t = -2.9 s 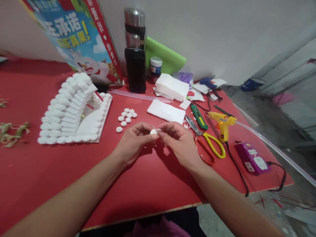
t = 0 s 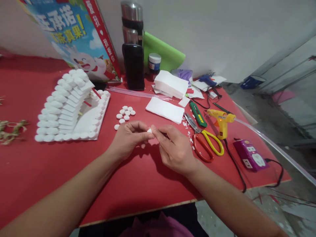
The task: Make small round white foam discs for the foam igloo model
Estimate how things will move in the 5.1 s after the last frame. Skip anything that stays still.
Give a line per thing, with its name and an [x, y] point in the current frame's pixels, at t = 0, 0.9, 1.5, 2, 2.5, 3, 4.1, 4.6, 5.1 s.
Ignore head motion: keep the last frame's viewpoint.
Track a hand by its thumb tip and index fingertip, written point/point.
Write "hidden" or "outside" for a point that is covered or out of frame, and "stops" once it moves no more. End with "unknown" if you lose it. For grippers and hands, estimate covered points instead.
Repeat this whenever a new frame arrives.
small round white disc: [150, 132] [149, 128] [154, 135] [155, 134] [155, 136] [154, 133] [156, 130] [156, 131] [154, 129]
left hand: [157, 136]/[149, 133] [153, 130]/[149, 129] [158, 138]/[152, 136] [159, 138]/[154, 134] [159, 139]/[154, 138] [161, 137]/[151, 134] [159, 132]/[156, 129] [160, 132]/[156, 134] [157, 133]/[161, 129]
right hand: [161, 141]/[149, 123] [161, 136]/[162, 140] [163, 133]/[168, 139] [164, 130]/[165, 127] [158, 137]/[162, 140] [162, 131]/[162, 126] [157, 131]/[156, 129] [157, 133]/[155, 133] [156, 131]/[160, 131]

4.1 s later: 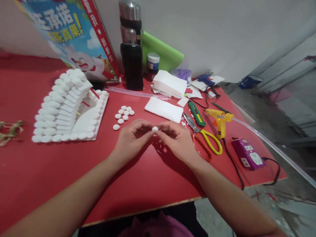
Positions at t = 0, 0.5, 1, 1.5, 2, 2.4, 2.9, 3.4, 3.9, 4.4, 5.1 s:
scissors with red and yellow handles: [199, 131] [199, 131] [199, 131] [199, 131] [198, 132] [198, 134] [172, 141] [169, 141] [169, 142] [171, 144] [178, 143]
left hand: [158, 132]/[155, 129] [159, 132]/[155, 134] [156, 133]/[160, 129] [153, 125]/[150, 129] [154, 132]/[152, 127] [151, 130]/[151, 127] [154, 136]/[154, 129] [155, 135]/[155, 129] [155, 134]/[154, 130] [155, 134]/[155, 131] [158, 137]/[156, 131]
right hand: [156, 131]/[155, 129] [156, 132]/[154, 133] [155, 131]/[159, 131] [189, 134]/[191, 135] [203, 146]/[201, 132] [197, 147]/[195, 131] [165, 158]/[171, 141] [163, 155]/[168, 141] [164, 154]/[166, 141] [166, 153]/[167, 139] [171, 158]/[175, 139]

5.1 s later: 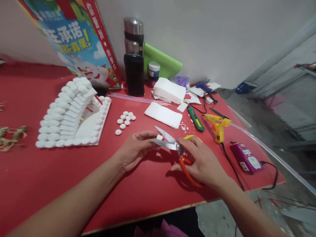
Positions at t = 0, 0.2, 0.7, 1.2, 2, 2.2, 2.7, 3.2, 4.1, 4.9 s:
small round white disc: [159, 138] [160, 138] [159, 138] [158, 139] [158, 137] [158, 138] [157, 140] [160, 138] [157, 133] [155, 133]
scissors with red and yellow handles: [179, 147] [178, 147] [179, 149] [201, 142] stops
left hand: [161, 142]/[158, 136] [162, 143]/[160, 137] [163, 142]/[161, 139] [162, 143]/[158, 139] [162, 144]/[163, 140] [163, 145]/[163, 140] [163, 144]/[158, 139] [161, 141]/[159, 139] [161, 136]/[159, 132] [158, 134]/[156, 133]
right hand: [173, 162]/[177, 143] [172, 161]/[176, 144] [175, 159]/[177, 146] [200, 147]/[202, 143] [156, 136]/[160, 145] [159, 134]/[161, 144] [158, 136]/[160, 145] [155, 140]/[159, 141] [161, 136]/[162, 138] [169, 127]/[167, 130]

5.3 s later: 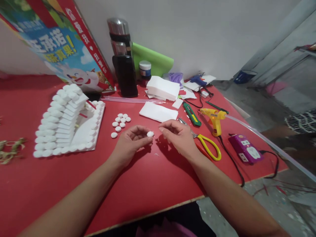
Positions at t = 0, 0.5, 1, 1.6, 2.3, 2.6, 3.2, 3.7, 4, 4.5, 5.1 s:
small round white disc: [150, 134] [150, 136] [149, 134] [151, 135] [150, 133] [150, 134] [134, 129] [132, 128] [132, 128] [131, 125] hidden
left hand: [155, 138]/[148, 133] [156, 141]/[150, 135] [155, 138]/[149, 134] [154, 137]/[152, 131] [152, 134]/[153, 131] [153, 134]/[154, 133] [135, 128]/[137, 128] [118, 119]/[125, 115] [132, 126]/[134, 128] [131, 124]/[132, 128] [135, 128]/[139, 128]
right hand: [160, 129]/[161, 129] [154, 135]/[153, 137] [158, 134]/[160, 137] [157, 134]/[155, 136] [155, 134]/[156, 138] [154, 134]/[155, 140] [140, 160]/[139, 138] [144, 195]/[141, 156] [160, 154]/[166, 130] [175, 135]/[172, 129] [164, 119]/[163, 121]

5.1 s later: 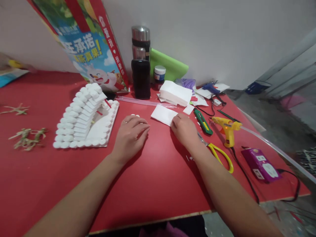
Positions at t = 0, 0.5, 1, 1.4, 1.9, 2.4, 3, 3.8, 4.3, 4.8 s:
white tissue sheet: [168, 117] [164, 132] [162, 146] [172, 146] [174, 150] [174, 149] [173, 146] [172, 148] [169, 145] [166, 140]
left hand: [147, 128]/[150, 129] [156, 134]/[149, 115] [158, 134]/[155, 132] [155, 133]/[155, 130] [149, 135]/[159, 130] [159, 135]/[157, 145] [155, 135]/[159, 133] [158, 137]/[155, 138] [160, 137]/[158, 138] [157, 135]/[156, 133]
right hand: [174, 122]/[173, 125] [174, 132]/[176, 133] [158, 137]/[157, 131] [169, 131]/[165, 127] [172, 135]/[170, 135] [171, 128]/[166, 128] [169, 135]/[165, 131] [178, 141]/[167, 143] [164, 141]/[159, 133] [166, 138]/[160, 132]

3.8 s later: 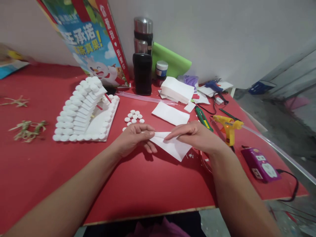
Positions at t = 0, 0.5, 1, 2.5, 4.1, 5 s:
white tissue sheet: [172, 145] [168, 141] [166, 137] [168, 134] [184, 156] [184, 156]
left hand: [158, 134]/[155, 135] [160, 133]/[158, 135] [157, 131]/[156, 129] [159, 133]/[157, 132] [164, 141]/[162, 145] [165, 142]/[164, 145]
right hand: [178, 138]/[167, 140] [163, 138]/[159, 130] [166, 135]/[161, 129] [159, 136]/[164, 142] [260, 125]/[258, 123] [291, 163]/[281, 164]

